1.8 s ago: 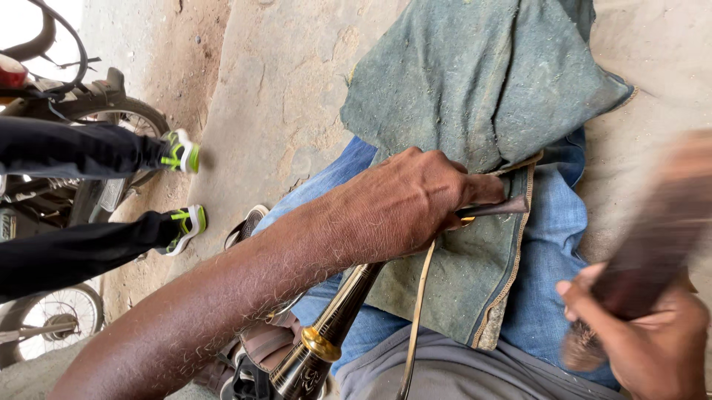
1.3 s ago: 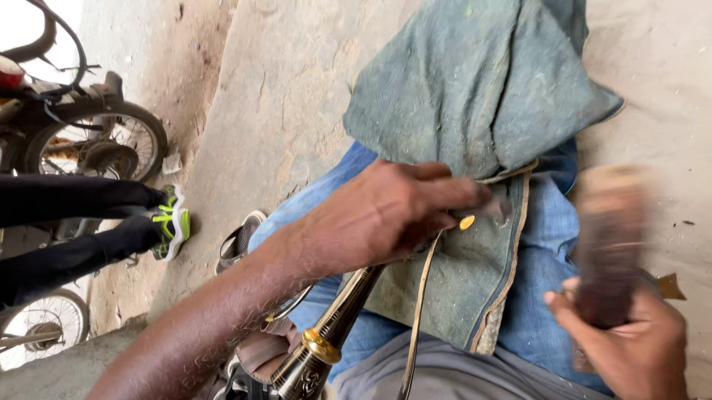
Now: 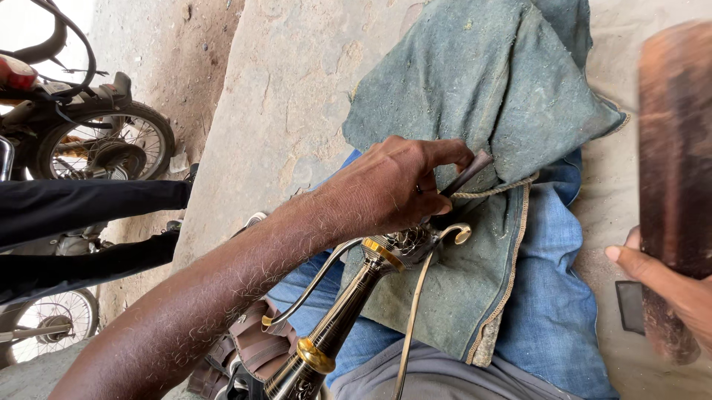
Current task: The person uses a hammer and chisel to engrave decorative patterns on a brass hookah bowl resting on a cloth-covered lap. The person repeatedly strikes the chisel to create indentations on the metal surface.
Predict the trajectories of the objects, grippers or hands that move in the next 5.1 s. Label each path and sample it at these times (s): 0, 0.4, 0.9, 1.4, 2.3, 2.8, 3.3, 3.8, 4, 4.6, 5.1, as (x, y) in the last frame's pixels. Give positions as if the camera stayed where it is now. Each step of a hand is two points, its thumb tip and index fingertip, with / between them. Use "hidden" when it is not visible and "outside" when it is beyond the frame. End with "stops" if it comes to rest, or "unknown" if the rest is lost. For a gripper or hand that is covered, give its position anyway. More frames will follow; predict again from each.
dark wooden mallet stick: (676, 189) (584, 168) (666, 123) (705, 260) (535, 334) (504, 339) outside stops
small steel chisel: (465, 176) (449, 172) (420, 199) (445, 225) (457, 265) (288, 378) (182, 324) (219, 303) (248, 302) (279, 288) (288, 278)
engraved brass ewer with spout and handle: (367, 276) (367, 276) (367, 276) (367, 276) (367, 276) (367, 276) (368, 292) (369, 308) (381, 300) (381, 301) (389, 287)
thin beige rope loop: (495, 190) (495, 190) (495, 190) (495, 190) (495, 190) (495, 190) (495, 190) (495, 190) (495, 190) (495, 190) (429, 167)
left hand: (441, 208)/(464, 163) (441, 205)/(447, 165) (420, 228)/(421, 183) (429, 252)/(444, 207) (438, 271)/(477, 252) outside/(287, 376) (179, 390)/(241, 373) (223, 308)/(241, 312) (255, 317)/(272, 317) (280, 305)/(294, 299) (288, 294)/(301, 293)
right hand: (613, 260)/(632, 255) (606, 220)/(581, 166) (670, 200)/(681, 179) (620, 287)/(652, 274) (537, 349)/(558, 327) (547, 348)/(567, 311) (415, 387)/(410, 358) (459, 372)/(449, 361) (481, 365)/(462, 354) (492, 265)/(494, 240) (463, 182)/(471, 172)

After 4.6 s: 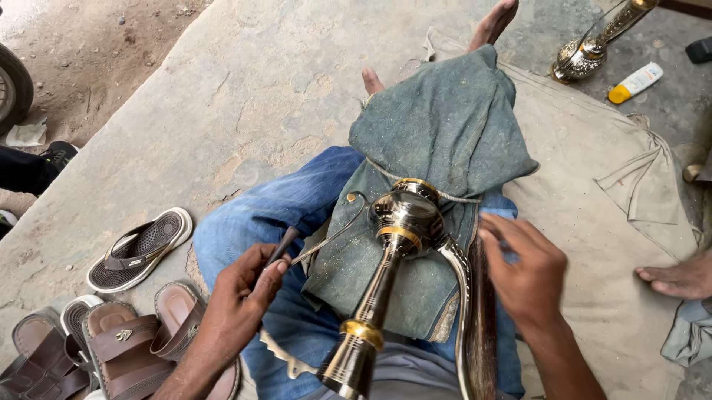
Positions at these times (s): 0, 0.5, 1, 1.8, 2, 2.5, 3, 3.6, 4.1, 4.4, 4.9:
dark wooden mallet stick: (482, 317) (482, 317) (476, 279) (604, 231) (569, 197) (569, 183) (493, 169) (503, 52) (575, 157) (578, 133) (471, 112)
small steel chisel: (281, 248) (284, 243) (298, 250) (433, 169) (446, 174) (447, 183) (412, 168) (390, 171) (395, 162) (397, 162) (407, 162)
thin beige rope loop: (439, 194) (426, 166) (443, 183) stops
left hand: (284, 263)/(291, 263) (285, 257)/(293, 262) (293, 256)/(292, 237) (422, 195)/(445, 154) (430, 199)/(464, 160) (426, 201)/(455, 169) (409, 188)/(420, 159) (394, 196)/(391, 164) (401, 187)/(393, 169) (408, 187)/(386, 175) (414, 190)/(406, 165)
right hand: (484, 232)/(488, 214) (461, 177)/(465, 172) (468, 319)/(495, 263) (562, 295)/(580, 280) (567, 233)/(553, 235) (543, 252)/(539, 252) (531, 229)/(516, 177) (514, 156)/(501, 108) (541, 169)/(534, 136) (541, 173)/(539, 148) (524, 185)/(508, 153)

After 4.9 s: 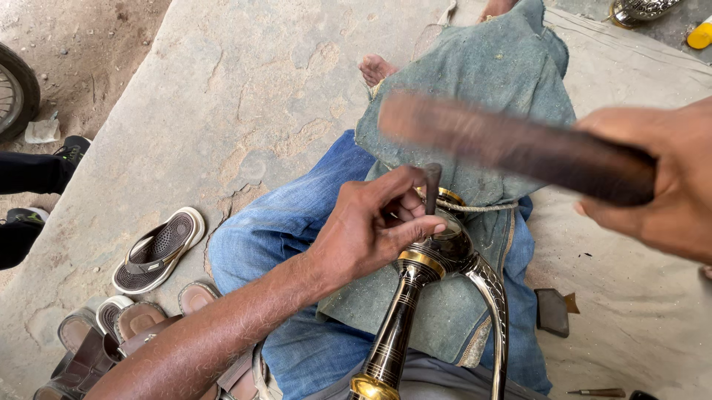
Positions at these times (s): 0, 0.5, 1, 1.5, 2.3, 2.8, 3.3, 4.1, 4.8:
dark wooden mallet stick: (523, 147) (662, 134) (683, 329) (650, 230) (605, 119) (591, 221) (595, 305) (584, 324) (591, 326)
small steel chisel: (431, 191) (465, 218) (483, 251) (476, 219) (425, 209) (450, 230) (395, 248) (244, 241) (435, 224)
engraved brass ewer with spout and handle: (408, 291) (408, 291) (408, 291) (408, 291) (408, 291) (408, 291) (408, 291) (387, 279) (399, 303)
left hand: (440, 228)/(429, 195) (455, 246)/(468, 204) (462, 270)/(490, 239) (463, 250)/(491, 202) (433, 239)/(428, 194) (442, 258)/(456, 216) (406, 281)/(409, 252) (256, 258)/(260, 250) (439, 261)/(444, 217)
right hand: (585, 208)/(565, 167) (625, 248)/(644, 233) (597, 310)/(617, 310) (614, 293)/(635, 305) (577, 195)/(571, 162) (588, 295)/(594, 255) (540, 340)/(561, 302) (536, 350)/(536, 315) (559, 345)/(570, 313)

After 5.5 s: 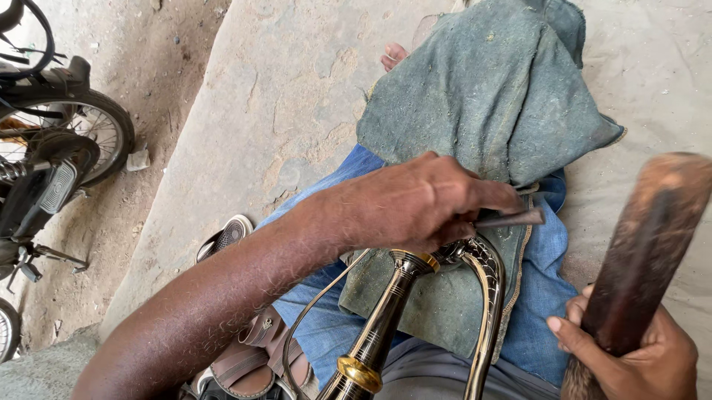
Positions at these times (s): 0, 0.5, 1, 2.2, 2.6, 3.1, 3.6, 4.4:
dark wooden mallet stick: (636, 272) (594, 214) (632, 138) (605, 181) (620, 282) (616, 358) (659, 330) (629, 316)
small steel chisel: (506, 220) (482, 200) (461, 192) (469, 200) (505, 253) (488, 284) (506, 216) (506, 258)
left hand: (480, 228)/(520, 210) (464, 218)/(483, 192) (453, 226)/(459, 180) (458, 232)/(472, 190) (480, 235)/(523, 233) (485, 270)/(508, 281) (465, 236)/(513, 207) (497, 232)/(541, 247)
right hand: (569, 329)/(588, 301) (593, 268)/(620, 240) (615, 221)/(634, 180) (639, 253)/(645, 213) (595, 327)/(618, 311) (545, 342)/(565, 341) (565, 347)/(598, 324) (549, 327)/(572, 321)

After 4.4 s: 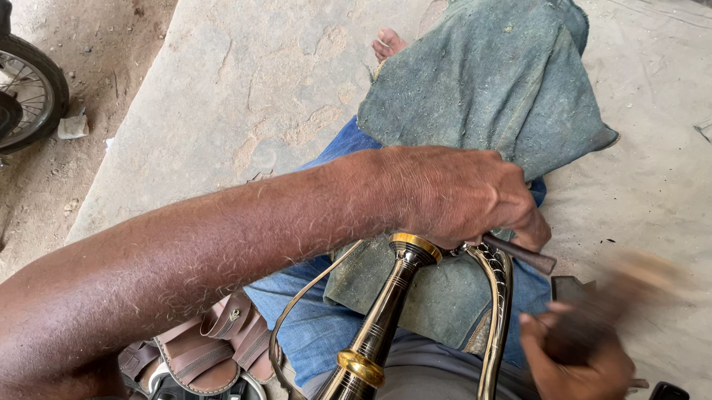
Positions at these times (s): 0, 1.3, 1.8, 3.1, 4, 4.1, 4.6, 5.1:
dark wooden mallet stick: (606, 309) (601, 176) (704, 47) (672, 230) (586, 282) (592, 285) (615, 300) (651, 185)
small steel chisel: (518, 252) (468, 190) (430, 193) (401, 145) (534, 216) (535, 218) (529, 221) (510, 174)
left hand: (512, 226)/(553, 243) (456, 219)/(471, 175) (437, 225)/(426, 173) (427, 190)/(416, 164) (493, 229)/(555, 215) (494, 226)/(564, 215) (496, 226)/(548, 219) (472, 194)/(511, 170)
right hand: (532, 318)/(554, 313) (603, 201)/(631, 176) (619, 131)/(660, 104) (598, 276)/(620, 264) (523, 316)/(544, 301) (532, 308)/(553, 296) (543, 299)/(553, 302) (587, 263)/(602, 216)

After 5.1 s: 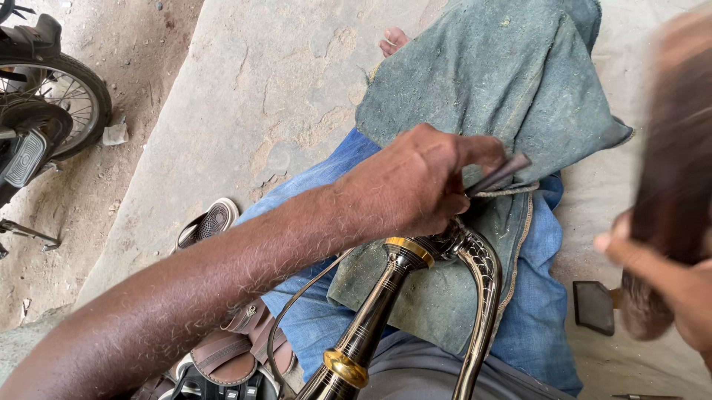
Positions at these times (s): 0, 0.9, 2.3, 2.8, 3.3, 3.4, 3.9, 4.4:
dark wooden mallet stick: (673, 183) (582, 149) (622, 221) (606, 288) (577, 305) (660, 333) outside (560, 158)
small steel chisel: (495, 176) (456, 169) (518, 193) (523, 240) (508, 254) (523, 214) (435, 193) (458, 192)
left hand: (456, 196)/(496, 171) (444, 207)/(450, 161) (475, 212)/(511, 188) (488, 247)/(553, 236) (479, 236)/(533, 250) (497, 221)/(543, 226) (451, 221)/(432, 185) (463, 222)/(454, 184)
right hand: (600, 267)/(618, 217) (622, 191)/(596, 123) (611, 288)/(631, 252) (554, 319)/(573, 308) (551, 318)/(566, 317) (574, 308)/(590, 311) (646, 254)/(664, 231) (676, 199)/(629, 143)

